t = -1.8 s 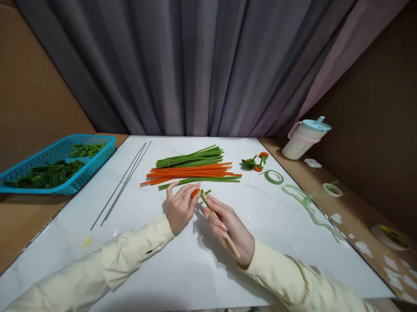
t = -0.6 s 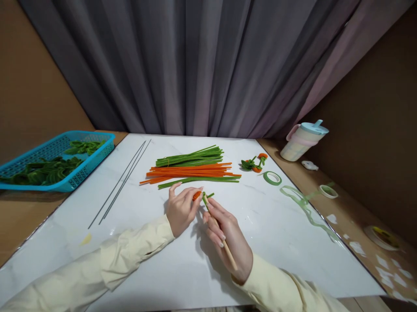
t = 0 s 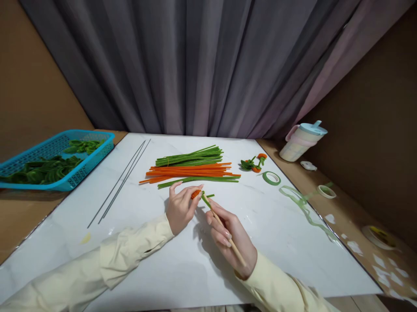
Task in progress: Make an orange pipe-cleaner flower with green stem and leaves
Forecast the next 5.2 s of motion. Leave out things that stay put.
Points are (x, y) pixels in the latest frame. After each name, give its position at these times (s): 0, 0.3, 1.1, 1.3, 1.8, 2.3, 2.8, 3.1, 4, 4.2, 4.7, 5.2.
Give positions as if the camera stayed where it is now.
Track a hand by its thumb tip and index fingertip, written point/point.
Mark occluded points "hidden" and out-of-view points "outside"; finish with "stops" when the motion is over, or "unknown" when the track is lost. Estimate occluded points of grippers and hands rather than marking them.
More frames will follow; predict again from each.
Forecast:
orange and green pipe-cleaner flower: (199, 194) (200, 197) (204, 201) (203, 200) (203, 203) (202, 203) (203, 203) (204, 202) (202, 200) (202, 196) (203, 196) (203, 202)
wooden stick: (225, 232) (223, 236) (215, 204) (215, 202) (214, 202) (212, 200) (214, 202) (211, 203) (211, 198) (209, 193) stops
left hand: (199, 195)/(203, 190) (200, 196)/(204, 193) (204, 193)/(208, 198) (204, 192)/(208, 199) (207, 194)/(207, 206) (206, 196)/(207, 207) (205, 195)/(207, 203) (202, 196)/(202, 198) (205, 192)/(205, 196) (205, 192)/(204, 194) (203, 190)/(207, 193) (206, 193)/(208, 201)
right hand: (210, 203)/(210, 209) (211, 205)/(201, 203) (214, 205)/(211, 215) (215, 205)/(208, 212) (219, 208)/(208, 214) (220, 206)/(200, 199) (216, 204)/(205, 199) (214, 206)/(204, 208) (229, 211)/(203, 197) (218, 201)/(201, 188) (220, 200)/(202, 195) (228, 203)/(212, 202)

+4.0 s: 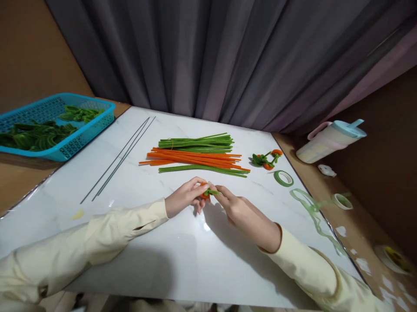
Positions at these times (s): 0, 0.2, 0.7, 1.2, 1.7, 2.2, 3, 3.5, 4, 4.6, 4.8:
orange and green pipe-cleaner flower: (207, 192) (208, 188) (208, 188) (207, 195) (207, 184) (203, 182) (209, 199) (210, 201) (211, 200) (214, 202) (213, 204)
wooden stick: (217, 192) (216, 188) (217, 186) (215, 184) (214, 182) (226, 182) (215, 191) stops
left hand: (211, 185)/(210, 188) (212, 185)/(210, 186) (209, 183)/(213, 186) (212, 187)/(213, 194) (211, 183)/(208, 193) (204, 177)/(210, 187) (212, 192)/(211, 202) (214, 195)/(209, 205) (215, 197)/(209, 205) (217, 200)/(217, 211) (217, 201)/(209, 210)
right hand: (235, 208)/(207, 189) (224, 197)/(208, 180) (227, 196)/(207, 188) (235, 200)/(217, 196) (235, 195)/(211, 185) (231, 188)/(222, 180) (226, 208)/(216, 202) (222, 207)/(216, 203) (224, 206)/(216, 202) (226, 203)/(219, 206) (227, 208)/(218, 209)

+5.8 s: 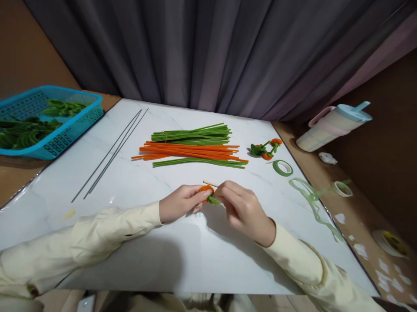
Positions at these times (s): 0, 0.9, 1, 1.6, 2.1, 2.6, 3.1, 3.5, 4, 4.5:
orange and green pipe-cleaner flower: (208, 194) (207, 194) (208, 197) (206, 207) (205, 206) (205, 207) (205, 213) (204, 211) (207, 198) (204, 205)
left hand: (213, 191)/(202, 204) (203, 177)/(200, 187) (206, 184)/(200, 194) (203, 198)/(203, 205) (199, 199)/(200, 201) (206, 201)/(199, 209) (203, 209)/(197, 216) (204, 205)/(197, 213) (204, 196)/(203, 203) (208, 197)/(199, 208)
right hand: (227, 200)/(216, 204) (219, 190)/(216, 198) (222, 193)/(216, 201) (220, 200)/(212, 207) (216, 198)/(212, 208) (219, 205)/(207, 209) (207, 206)/(213, 217) (208, 205)/(214, 214) (211, 191)/(214, 199) (207, 201)/(212, 207)

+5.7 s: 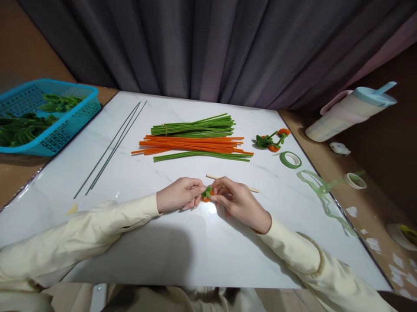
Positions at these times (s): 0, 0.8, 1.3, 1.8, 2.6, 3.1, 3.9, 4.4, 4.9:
left hand: (209, 188)/(203, 198) (210, 189)/(207, 202) (211, 190)/(206, 202) (211, 188)/(205, 201) (211, 193)/(213, 187) (211, 194)/(214, 190) (210, 196)/(213, 189) (207, 199)/(210, 196) (212, 194)/(215, 184)
right hand: (211, 196)/(213, 192) (217, 190)/(218, 199) (220, 195)/(221, 199) (217, 197)/(221, 201) (216, 194)/(211, 189) (218, 192)/(217, 194) (217, 191)/(216, 194) (221, 194)/(213, 199) (223, 192)/(218, 197)

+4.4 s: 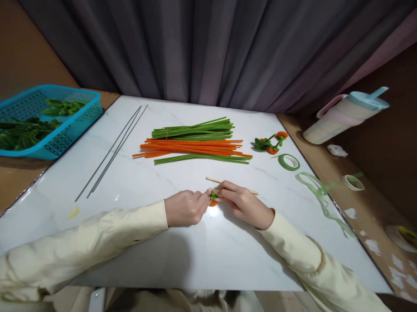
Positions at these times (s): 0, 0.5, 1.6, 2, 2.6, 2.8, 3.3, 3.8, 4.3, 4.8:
orange and green pipe-cleaner flower: (213, 198) (215, 196) (213, 197) (215, 200) (215, 200) (215, 206) (210, 223) (209, 215) (215, 199) (214, 202)
left hand: (206, 201)/(210, 198) (212, 196)/(214, 186) (216, 192)/(223, 190) (218, 199)/(225, 194) (214, 202)/(223, 187) (217, 205)/(222, 189) (216, 229)/(228, 201) (209, 225)/(221, 206) (212, 192)/(210, 197) (211, 198)/(205, 208)
right hand: (221, 196)/(212, 201) (222, 194)/(217, 199) (226, 197)/(218, 200) (227, 198)/(220, 205) (223, 201)/(219, 205) (225, 197)/(223, 198) (218, 211)/(214, 213) (216, 212)/(217, 219) (229, 196)/(222, 207) (222, 197)/(220, 203)

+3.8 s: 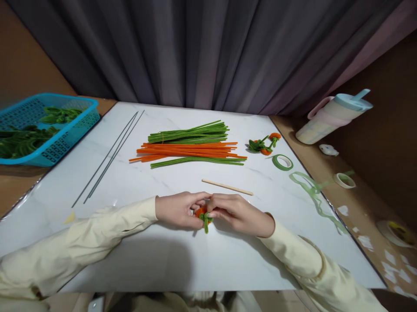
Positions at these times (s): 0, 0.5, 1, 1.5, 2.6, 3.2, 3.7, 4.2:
orange and green pipe-cleaner flower: (204, 216) (209, 201) (208, 203) (208, 204) (207, 212) (208, 210) (206, 205) (207, 206)
left hand: (205, 226)/(216, 207) (206, 194)/(205, 198) (206, 200)/(201, 209) (205, 201)/(201, 212) (205, 205)/(202, 215) (203, 205)/(201, 211) stops
right hand: (210, 212)/(212, 220) (223, 196)/(216, 207) (216, 198)/(214, 204) (214, 198)/(213, 204) (219, 205)/(216, 213) (210, 198)/(217, 209) (210, 195)/(211, 205) (209, 197)/(210, 208)

